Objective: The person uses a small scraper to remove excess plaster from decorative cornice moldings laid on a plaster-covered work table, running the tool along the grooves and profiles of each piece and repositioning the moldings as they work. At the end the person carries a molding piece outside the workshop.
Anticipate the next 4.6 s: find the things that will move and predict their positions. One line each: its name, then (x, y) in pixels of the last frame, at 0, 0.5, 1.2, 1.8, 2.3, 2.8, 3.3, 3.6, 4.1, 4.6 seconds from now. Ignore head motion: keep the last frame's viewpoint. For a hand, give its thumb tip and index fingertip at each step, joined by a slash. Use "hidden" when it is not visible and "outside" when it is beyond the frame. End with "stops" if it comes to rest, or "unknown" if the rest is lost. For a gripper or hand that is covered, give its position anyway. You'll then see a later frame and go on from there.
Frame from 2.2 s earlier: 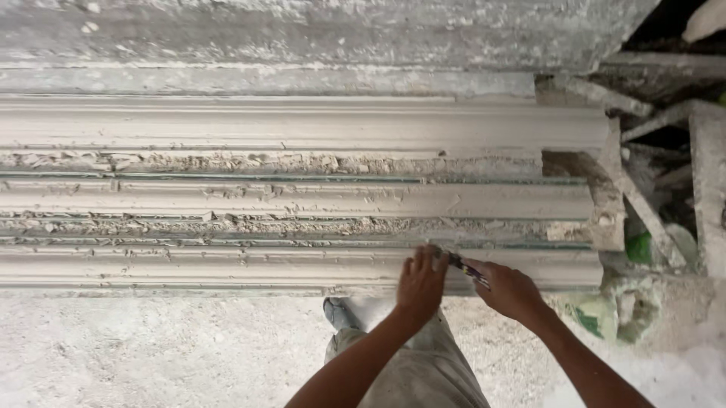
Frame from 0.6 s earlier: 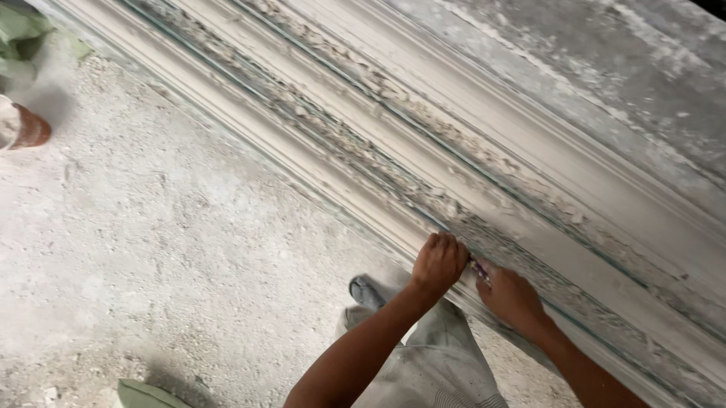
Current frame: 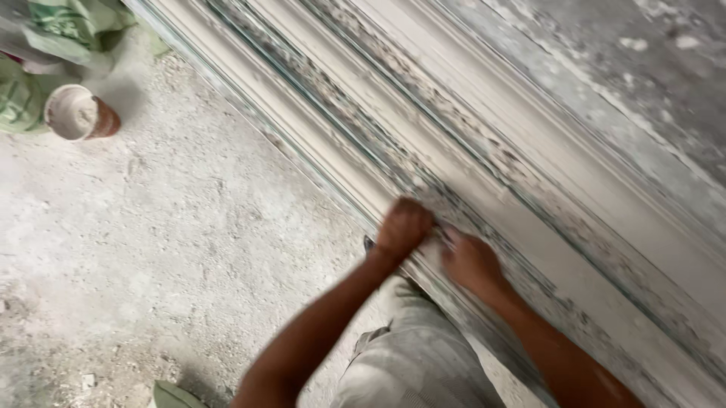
small scraper with purple handle: (439, 229) (380, 181) (234, 93) (169, 38) (157, 18) (146, 3) (258, 101) (247, 88) (258, 102) (310, 162)
left hand: (424, 228)/(420, 226) (368, 176)/(368, 166) (222, 85)/(224, 76) (169, 38)/(173, 38) (135, 36)/(148, 45) outside (238, 87)/(259, 95) (221, 68)/(242, 75) (231, 79)/(257, 93) (277, 140)/(300, 146)
right hand: (444, 250)/(448, 228) (380, 194)/(387, 179) (231, 98)/(239, 83) (160, 41)/(164, 24) (148, 97)/(160, 69) (264, 111)/(302, 141) (267, 150)/(292, 153) (317, 172)/(351, 198) (314, 176)/(343, 198) (312, 184)/(338, 205)

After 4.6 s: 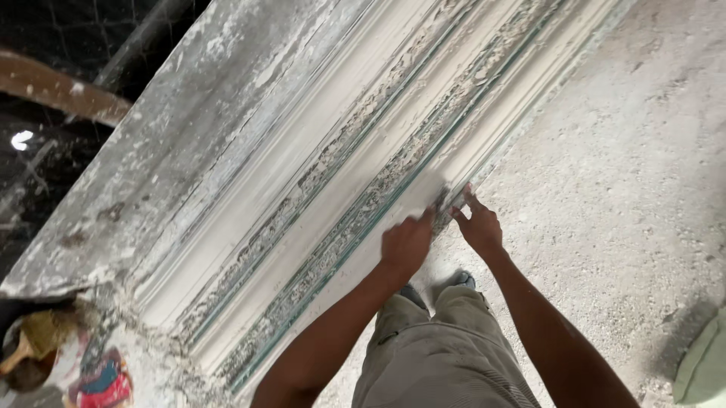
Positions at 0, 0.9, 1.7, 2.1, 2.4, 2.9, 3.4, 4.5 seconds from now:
small scraper with purple handle: (439, 201) (398, 250) (392, 265) (407, 259) (416, 250) (442, 215) (429, 225) (427, 203)
left hand: (420, 235)/(422, 214) (377, 279)/(386, 257) (367, 307)/(373, 277) (382, 298)/(389, 270) (393, 285)/(399, 256) (420, 253)/(420, 233) (416, 245)/(415, 219) (421, 224)/(423, 208)
right hand: (450, 209)/(466, 186) (457, 200)/(483, 170) (453, 195)/(478, 166) (452, 194)/(477, 166) (450, 194)/(475, 167) (453, 197)/(474, 163) (457, 196)/(481, 161) (506, 122)/(528, 91)

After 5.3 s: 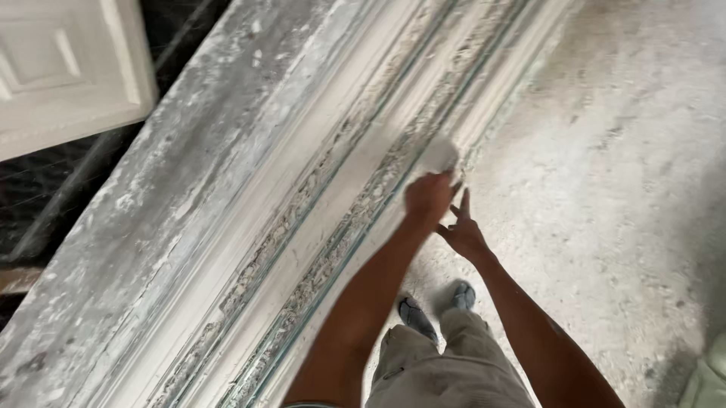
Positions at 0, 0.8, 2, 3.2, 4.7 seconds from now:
small scraper with purple handle: (450, 173) (493, 99) (562, 28) outside outside
left hand: (443, 183)/(450, 175) (487, 113)/(491, 106) (558, 51)/(557, 47) outside outside
right hand: (432, 225)/(470, 182) (508, 117)/(524, 87) (538, 63)/(560, 18) outside outside

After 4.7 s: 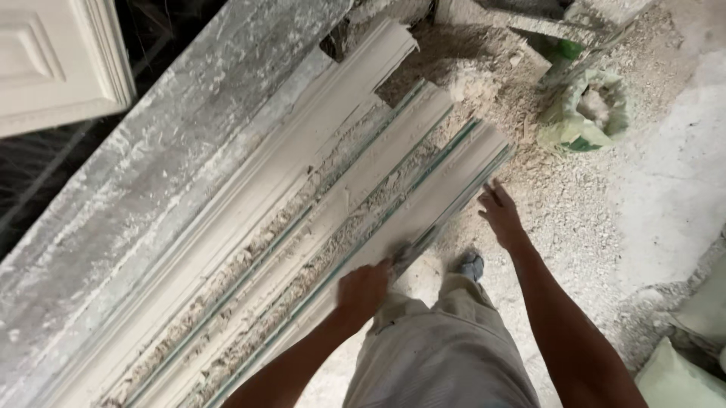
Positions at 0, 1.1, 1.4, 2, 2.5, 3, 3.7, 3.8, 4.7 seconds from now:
small scraper with purple handle: (400, 255) (472, 194) (497, 164) (392, 303) (325, 368) outside outside outside outside
left hand: (390, 272)/(390, 262) (481, 207)/(479, 203) (504, 187)/(493, 188) (401, 316)/(415, 320) (335, 378)/(333, 378) outside outside outside outside
right hand: (479, 187)/(487, 170) (505, 160)/(476, 159) (506, 163)/(471, 166) (456, 237)/(459, 229) (350, 352)/(361, 338) outside outside outside outside

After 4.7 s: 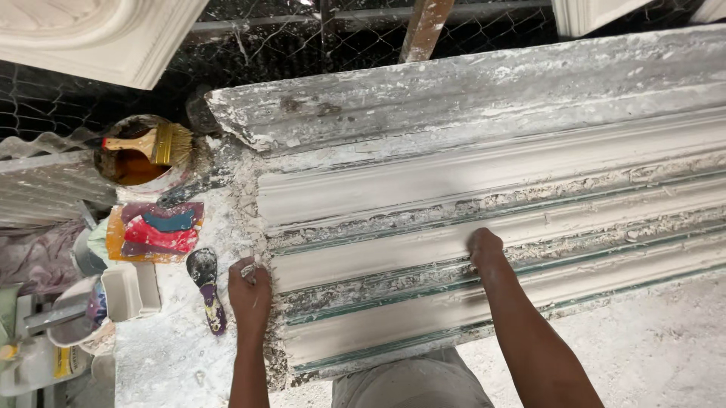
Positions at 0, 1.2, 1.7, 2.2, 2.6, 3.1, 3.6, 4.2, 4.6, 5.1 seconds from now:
long narrow white plaster cornice molding: (544, 223) (564, 230) (565, 227) (546, 231) (533, 230) (531, 229) (552, 234) (542, 228) (502, 211) (502, 211)
left hand: (262, 270)/(254, 263) (429, 259)/(437, 267) (403, 259)/(407, 269) (380, 258)/(375, 271) (378, 255)/(372, 267) (383, 250)/(380, 261) (376, 256)/(374, 266) (389, 222)/(378, 245) (393, 267)/(392, 270) (251, 333)/(226, 329)
right hand: (468, 244)/(469, 244) (475, 232)/(472, 242) (631, 230)/(625, 236) (649, 209)/(645, 211) (647, 212)/(642, 215) (699, 188)/(688, 191) outside (692, 167)/outside (586, 219)/(589, 228) (490, 286)/(488, 293)

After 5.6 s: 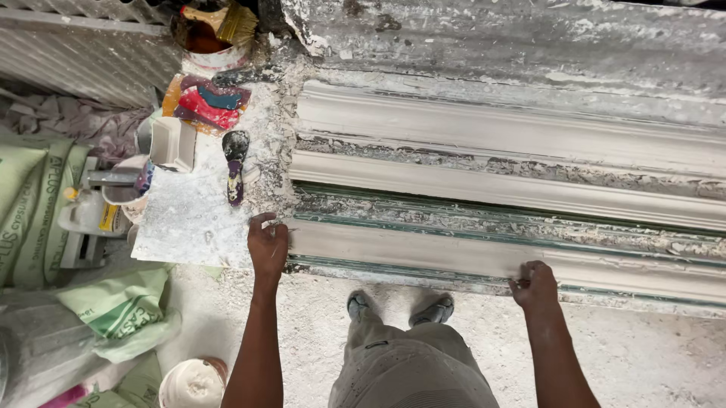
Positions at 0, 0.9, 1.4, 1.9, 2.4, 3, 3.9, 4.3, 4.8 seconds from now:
left hand: (282, 225)/(276, 215) (303, 219)/(289, 235) (309, 229)/(290, 237) (291, 220)/(286, 235) (289, 222)/(285, 237) (304, 229)/(292, 239) (298, 216)/(294, 225) (302, 224)/(295, 221) (303, 223)/(296, 218)
right hand: (531, 259)/(529, 260) (531, 256)/(529, 257) (523, 256)/(521, 256) (531, 258)/(530, 259) (528, 256)/(545, 254) (334, 261)/(341, 224) (335, 258)/(338, 219) (319, 256)/(320, 217) (318, 260)/(319, 218)

